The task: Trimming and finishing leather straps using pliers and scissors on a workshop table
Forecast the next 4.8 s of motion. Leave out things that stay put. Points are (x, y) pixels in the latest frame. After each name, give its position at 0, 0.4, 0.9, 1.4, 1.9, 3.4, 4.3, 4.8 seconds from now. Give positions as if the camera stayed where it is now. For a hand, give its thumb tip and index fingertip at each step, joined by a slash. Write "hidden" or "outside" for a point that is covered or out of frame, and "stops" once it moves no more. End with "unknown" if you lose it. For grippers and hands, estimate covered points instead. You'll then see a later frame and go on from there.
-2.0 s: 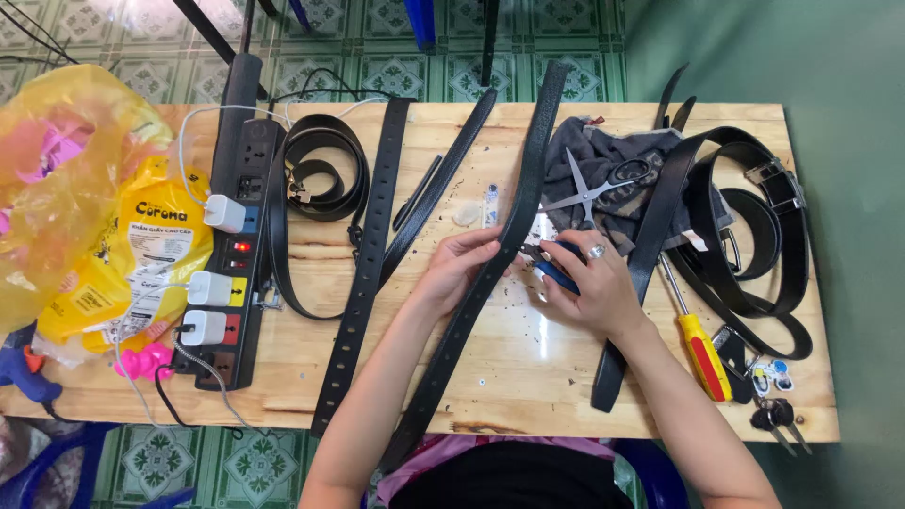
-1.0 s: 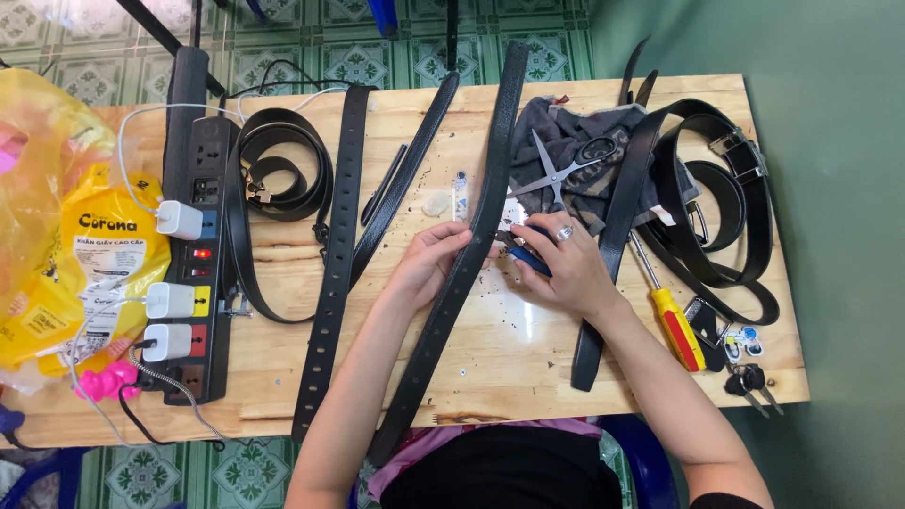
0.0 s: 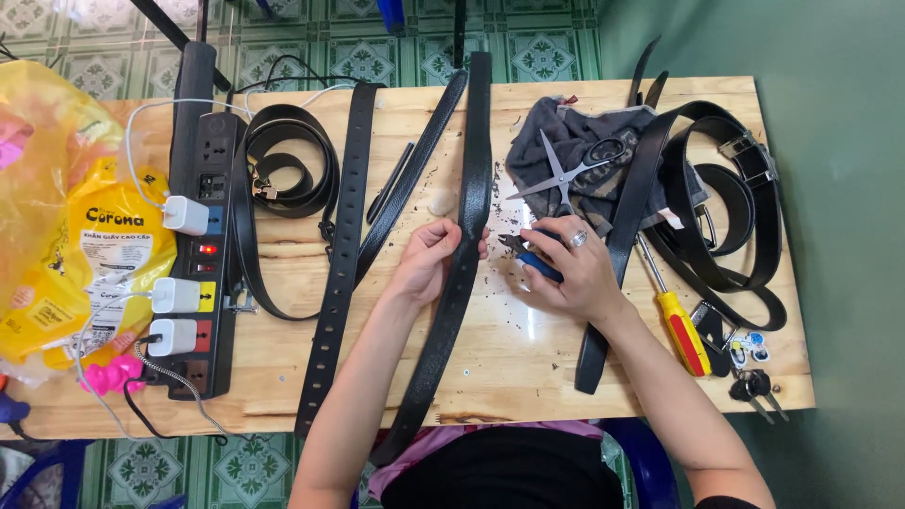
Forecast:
black leather strap with holes: (465, 260) (469, 260) (473, 256) (477, 252) (478, 245) (462, 256) (470, 253) (468, 266)
blue-handled cutting pliers: (533, 257) (526, 260) (529, 262) (528, 257) (532, 247) (509, 257) (520, 254) (524, 251)
left hand: (462, 225)/(463, 238) (469, 224)/(468, 236) (468, 235)/(467, 246) (465, 239)/(463, 239) (472, 229)/(484, 235) (473, 242)/(468, 252) (475, 238)/(476, 249) (484, 238)/(471, 241)
right hand: (525, 264)/(519, 229) (520, 267)/(514, 232) (522, 268)/(516, 234) (521, 267)/(517, 232) (526, 258)/(523, 225) (498, 266)/(497, 254) (512, 263)/(511, 248) (562, 40)/(561, 23)

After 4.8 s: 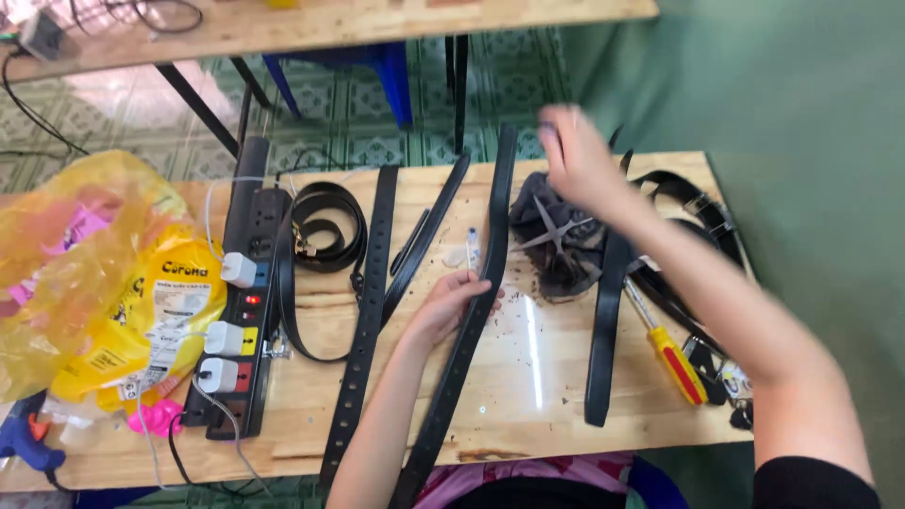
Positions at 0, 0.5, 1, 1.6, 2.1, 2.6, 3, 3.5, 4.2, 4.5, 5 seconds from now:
black leather strap with holes: (479, 308) (476, 309) (484, 300) (492, 292) (483, 300) (488, 288) (494, 286) (494, 282) (493, 286) (492, 280) (492, 288)
right hand: (544, 131)/(543, 120) (513, 71)/(526, 54) (521, 300)/(507, 280) (514, 301)/(501, 281) (543, 245)/(530, 223) (522, 302)/(512, 281) (513, 298)/(506, 277) (508, 297)/(506, 279) (512, 297)/(506, 279) (517, 288)/(512, 270) (509, 294)/(506, 274)

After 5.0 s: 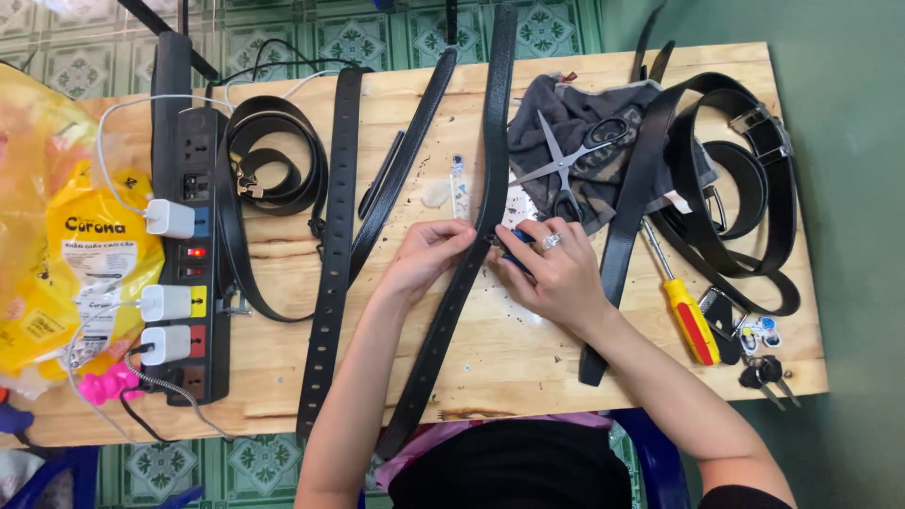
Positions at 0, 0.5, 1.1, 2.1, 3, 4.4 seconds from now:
blue-handled cutting pliers: (516, 246) (512, 248) (533, 254) (522, 262) (523, 260) (525, 245)

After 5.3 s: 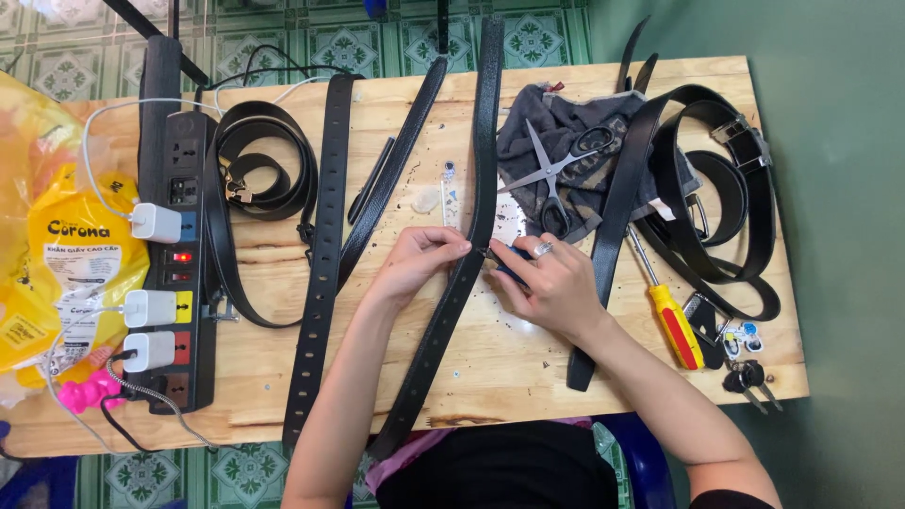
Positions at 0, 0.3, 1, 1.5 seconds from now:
left hand: (471, 249)/(472, 248) (468, 245)/(471, 249) (472, 252)/(470, 249) (476, 252)/(470, 225)

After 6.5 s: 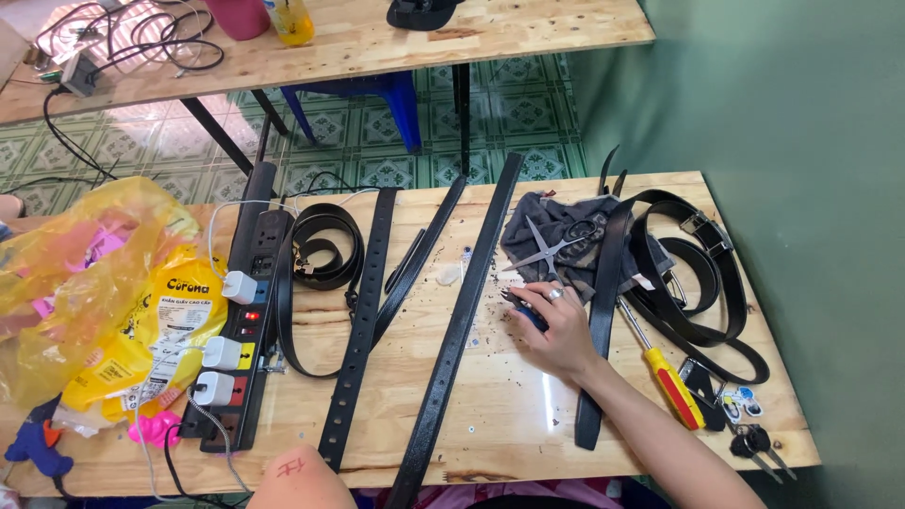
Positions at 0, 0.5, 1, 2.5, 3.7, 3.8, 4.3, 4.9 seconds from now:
blue-handled cutting pliers: (527, 310) (519, 304) (514, 310) (508, 324) (505, 316) (505, 319) (499, 318) (517, 313)
right hand: (511, 311)/(510, 292) (504, 306)/(504, 288) (500, 312)/(499, 293) (493, 330)/(493, 315) (501, 338)/(509, 319) (505, 336)/(510, 320) (502, 330)/(503, 317) (513, 322)/(517, 311)

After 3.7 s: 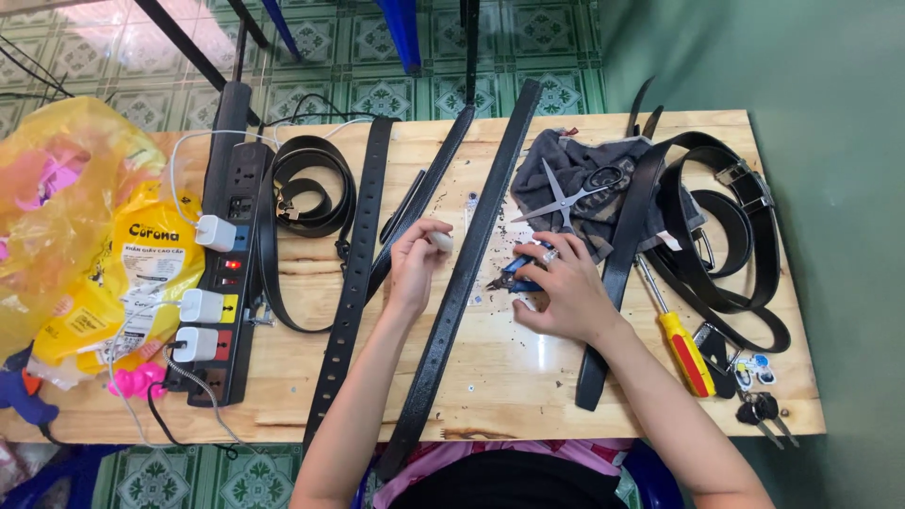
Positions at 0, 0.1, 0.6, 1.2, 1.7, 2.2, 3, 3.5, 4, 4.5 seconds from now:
small whitish wax-like piece: (441, 240) (440, 239) (433, 226) (443, 234) (456, 234) (471, 240) (481, 249) stops
left hand: (436, 247)/(452, 228) (435, 244)/(450, 223) (449, 235)/(432, 205) (455, 237)/(450, 205) (459, 237)/(461, 204) (473, 248)/(470, 215) (482, 255)/(482, 237) (482, 255)/(481, 242) (484, 256)/(482, 243) (486, 254)/(485, 230)
right hand: (511, 299)/(521, 280) (514, 297)/(521, 280) (512, 292)/(515, 277) (525, 285)/(530, 271) (522, 280)/(524, 249) (519, 278)/(514, 249) stops

